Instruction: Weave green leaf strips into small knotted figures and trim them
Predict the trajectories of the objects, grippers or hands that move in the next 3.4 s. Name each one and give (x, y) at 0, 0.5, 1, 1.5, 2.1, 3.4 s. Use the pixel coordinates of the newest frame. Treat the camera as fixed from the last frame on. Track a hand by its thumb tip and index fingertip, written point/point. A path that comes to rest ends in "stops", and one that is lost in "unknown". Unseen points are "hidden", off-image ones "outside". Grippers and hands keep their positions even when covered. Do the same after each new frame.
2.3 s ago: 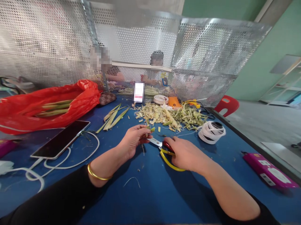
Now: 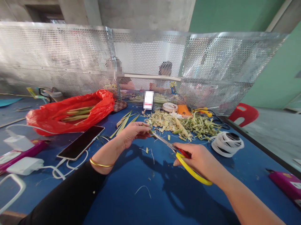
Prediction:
scissors with yellow and red handles: (180, 155) (178, 156) (178, 155) (173, 164) (176, 169) (176, 169)
small woven green leaf figure: (151, 131) (150, 131) (150, 131) (148, 126) (171, 148) (170, 141)
left hand: (151, 129)/(150, 128) (152, 128)/(150, 129) (151, 128)/(150, 129) (148, 123)/(148, 126) (172, 144)/(170, 145) (174, 144)/(169, 143)
right hand: (175, 160)/(170, 150) (173, 160)/(170, 147) (175, 158)/(169, 149) (175, 168)/(168, 152) (174, 145)/(175, 148) (168, 150)/(167, 150)

